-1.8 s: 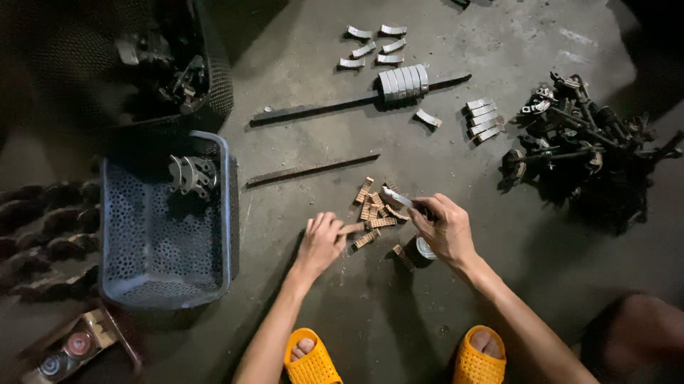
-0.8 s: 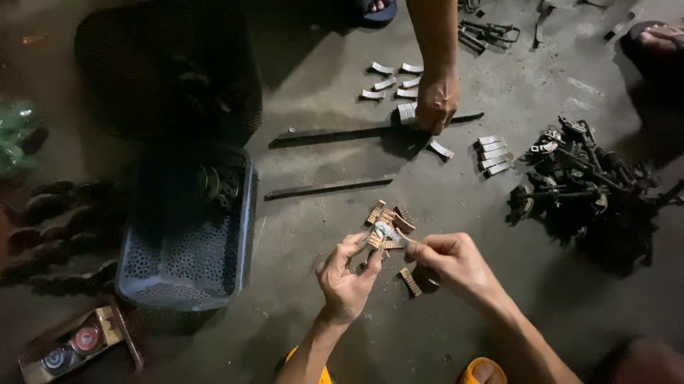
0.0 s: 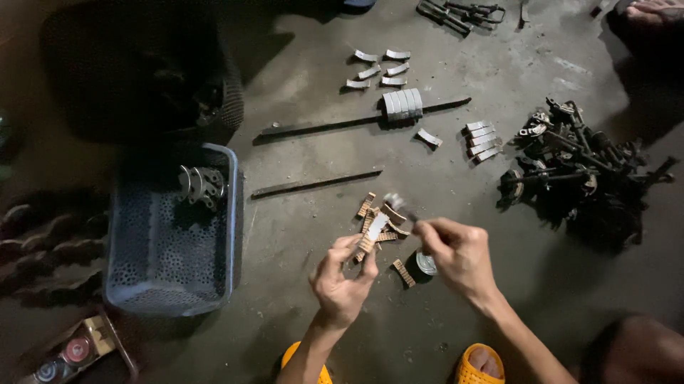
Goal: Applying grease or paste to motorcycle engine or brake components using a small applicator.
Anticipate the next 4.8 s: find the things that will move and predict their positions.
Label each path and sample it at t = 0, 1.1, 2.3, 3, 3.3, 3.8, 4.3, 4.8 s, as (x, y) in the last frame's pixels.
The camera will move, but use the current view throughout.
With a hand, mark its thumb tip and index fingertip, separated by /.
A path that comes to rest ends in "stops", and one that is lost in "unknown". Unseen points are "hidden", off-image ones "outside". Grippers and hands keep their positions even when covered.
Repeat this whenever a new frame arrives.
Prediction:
thin metal applicator blade: (404, 210) (400, 230) (464, 210) (438, 208) (432, 219) (417, 231) (398, 247) (396, 245)
curved ribbed friction pad: (373, 233) (374, 229) (406, 170) (424, 144) stops
curved ribbed friction pad: (367, 205) (367, 205) (367, 205) (367, 205) (367, 205) (353, 209) (389, 237) (383, 235)
left hand: (375, 253)/(362, 251) (371, 248)/(360, 241) (396, 182)/(392, 172) (362, 220)/(352, 206) (360, 216)/(350, 202) (347, 223)/(342, 211) (385, 255)/(372, 247) (380, 256)/(367, 249)
right hand: (421, 226)/(415, 227) (418, 242)/(410, 252) (474, 226)/(462, 233) (450, 223)/(440, 230) (444, 233)/(434, 244) (430, 245)/(423, 248) (407, 260)/(411, 250) (415, 257)/(412, 260)

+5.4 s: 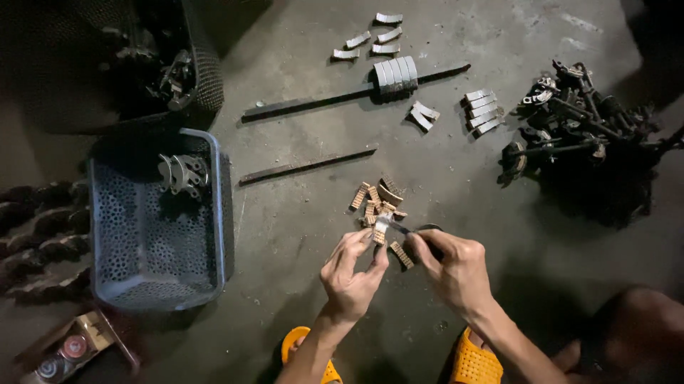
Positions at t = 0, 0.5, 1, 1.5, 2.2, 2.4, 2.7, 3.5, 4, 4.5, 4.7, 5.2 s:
thin metal applicator blade: (397, 226) (432, 201) (382, 196) (406, 202) (392, 229) (402, 216) (436, 184) (438, 193) (438, 203) (410, 230) (401, 242) (411, 238)
curved ribbed friction pad: (382, 225) (386, 224) (386, 244) (374, 220) (379, 215) (382, 220) (381, 207) (424, 136) stops
curved ribbed friction pad: (359, 196) (359, 196) (359, 196) (359, 196) (359, 196) (359, 196) (359, 196) (359, 196) (353, 198) (370, 223) (385, 236) (385, 232)
left hand: (383, 244)/(368, 243) (377, 242)/(366, 228) (381, 237)/(379, 212) (373, 235)/(361, 227) (377, 232)/(363, 229) (385, 235)/(371, 234) (379, 225)/(367, 213) (349, 172)/(346, 170) (351, 189)/(351, 183) (365, 240)/(356, 227) (384, 249)/(372, 235) (385, 250)/(371, 242)
right hand: (414, 241)/(414, 235) (443, 221)/(440, 217) (398, 223)/(394, 216) (424, 217)/(414, 222) (413, 238)/(412, 233) (415, 228)/(414, 223) (447, 205)/(438, 209) (449, 208)/(439, 215) (450, 221)/(454, 213) (429, 251)/(426, 246) (419, 252)/(412, 260) (429, 251)/(426, 246)

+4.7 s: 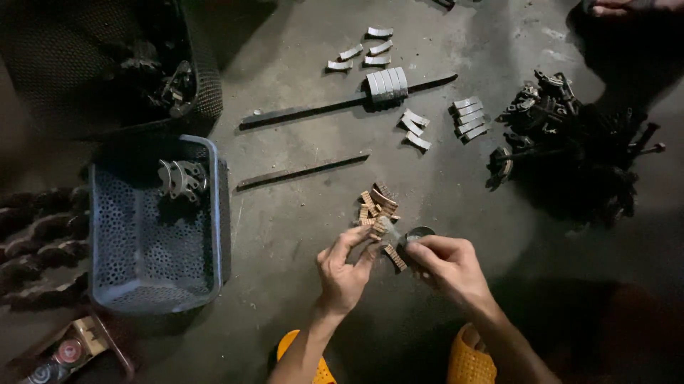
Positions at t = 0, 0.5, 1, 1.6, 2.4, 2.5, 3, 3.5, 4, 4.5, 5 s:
thin metal applicator blade: (394, 237) (404, 232) (446, 210) (450, 210) (441, 238) (428, 246) (387, 266) (402, 286) (398, 272) (387, 276) (389, 264)
small metal cup of paste: (420, 239) (420, 239) (420, 239) (420, 239) (346, 259) (348, 260) (364, 272) (372, 278) (360, 266) (372, 271) (369, 260)
curved ribbed friction pad: (379, 228) (379, 225) (364, 220) (309, 205) stops
left hand: (378, 242)/(366, 229) (379, 244)/(365, 236) (357, 235)/(348, 230) (406, 264)/(390, 216) (316, 246)/(355, 248) (320, 245)/(353, 253) (350, 263)/(356, 242) (356, 274)/(371, 250) (331, 239)/(366, 240) (346, 242)/(379, 248) (339, 236)/(372, 234)
right hand: (412, 245)/(405, 254) (422, 244)/(419, 240) (448, 217)/(444, 221) (453, 226)/(444, 225) (453, 264)/(452, 254) (457, 272)/(445, 250) (426, 289)/(401, 251) (405, 296)/(401, 290) (423, 295)/(416, 275) (430, 298)/(401, 272) (426, 297)/(406, 252)

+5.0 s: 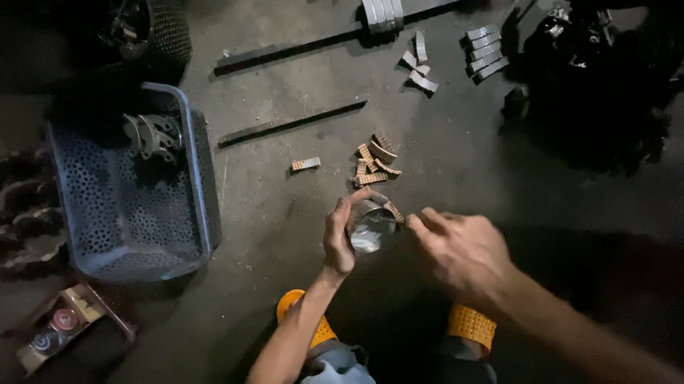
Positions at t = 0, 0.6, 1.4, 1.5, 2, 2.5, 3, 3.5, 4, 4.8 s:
thin metal applicator blade: (393, 226) (380, 236) (469, 183) (458, 185) (406, 175) (391, 198) (401, 198) (410, 175) (385, 173) (403, 182)
small metal cup of paste: (371, 227) (352, 214) (447, 191) stops
curved ribbed friction pad: (306, 164) (306, 164) (306, 164) (306, 164) (296, 162) (360, 186) (372, 183) (387, 193) (379, 225) (377, 191)
left hand: (337, 199)/(374, 194) (320, 191)/(359, 186) (415, 204)/(410, 166) (353, 185)/(344, 163) (295, 174)/(287, 166) (367, 215)/(344, 214) (375, 211)/(356, 209) (390, 220)/(373, 217) (374, 200)/(384, 181) (376, 212)/(360, 203)
right hand: (433, 261)/(413, 213) (399, 249)/(391, 244) (480, 208)/(486, 199) (467, 206)/(472, 197) (425, 194)/(430, 176) (410, 211)/(403, 220) (420, 211)/(417, 203) (433, 191)/(431, 186) (411, 198)/(403, 184) (424, 202)/(416, 202)

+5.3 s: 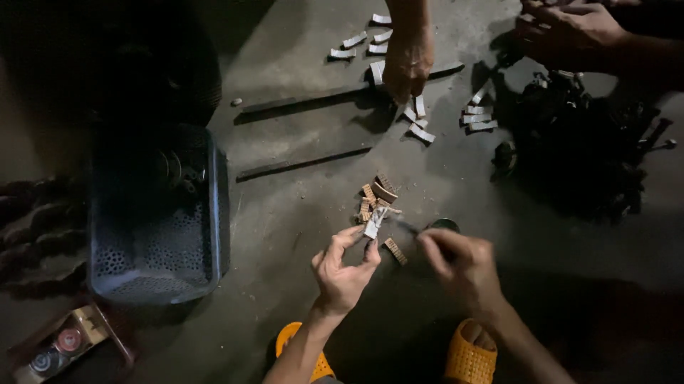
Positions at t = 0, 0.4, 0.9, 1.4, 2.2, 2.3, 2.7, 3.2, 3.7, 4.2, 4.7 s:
thin metal applicator blade: (404, 225) (406, 217) (442, 225) (438, 226) (448, 209) (426, 215) (392, 223) (399, 229) (445, 193) (403, 194) (412, 191)
curved ribbed friction pad: (375, 222) (388, 226) (401, 164) (420, 150) stops
curved ribbed friction pad: (384, 192) (384, 192) (384, 192) (384, 192) (359, 204) (365, 203) (392, 213) (390, 218) (386, 224) (395, 240) (379, 224)
left hand: (374, 242)/(360, 237) (387, 246)/(372, 245) (391, 172)/(389, 164) (368, 166)/(377, 160) (363, 207)/(359, 197) (360, 215)/(355, 201) (387, 239)/(369, 230) (387, 239)/(373, 236) (375, 244)/(366, 234) (383, 241)/(388, 217) (374, 245)/(362, 232)
right hand: (421, 243)/(418, 236) (423, 235)/(422, 229) (452, 243)/(452, 239) (448, 244)/(441, 248) (465, 224)/(466, 215) (444, 229)/(448, 218) (414, 240)/(407, 252) (421, 244)/(421, 239) (459, 217)/(453, 212) (412, 222)/(405, 216) (426, 216)/(417, 213)

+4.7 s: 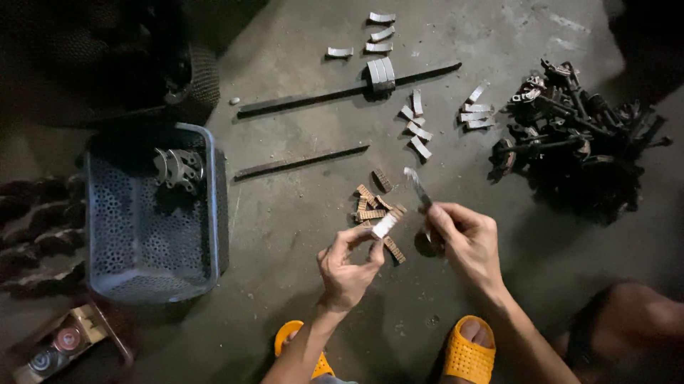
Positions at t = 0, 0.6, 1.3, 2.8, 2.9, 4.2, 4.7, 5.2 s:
thin metal applicator blade: (419, 189) (398, 229) (443, 210) (406, 226) (400, 229) (441, 197) (407, 191) (387, 236)
curved ribbed friction pad: (387, 222) (382, 213) (349, 149) (336, 31) stops
curved ribbed friction pad: (366, 194) (366, 194) (366, 194) (349, 215) (356, 220) (381, 241) (396, 235) (383, 220)
left hand: (381, 243)/(369, 230) (378, 233)/(363, 221) (335, 184)/(327, 177) (344, 228)/(340, 215) (351, 233)/(345, 223) (366, 243)/(368, 226) (387, 254)/(375, 227) (380, 242)/(364, 231)
right hand: (434, 213)/(425, 211) (419, 242)/(418, 234) (461, 230)/(454, 229) (425, 244)/(423, 233) (419, 248)/(413, 246) (449, 221)/(442, 218) (420, 214)/(412, 211) (405, 249)/(403, 265)

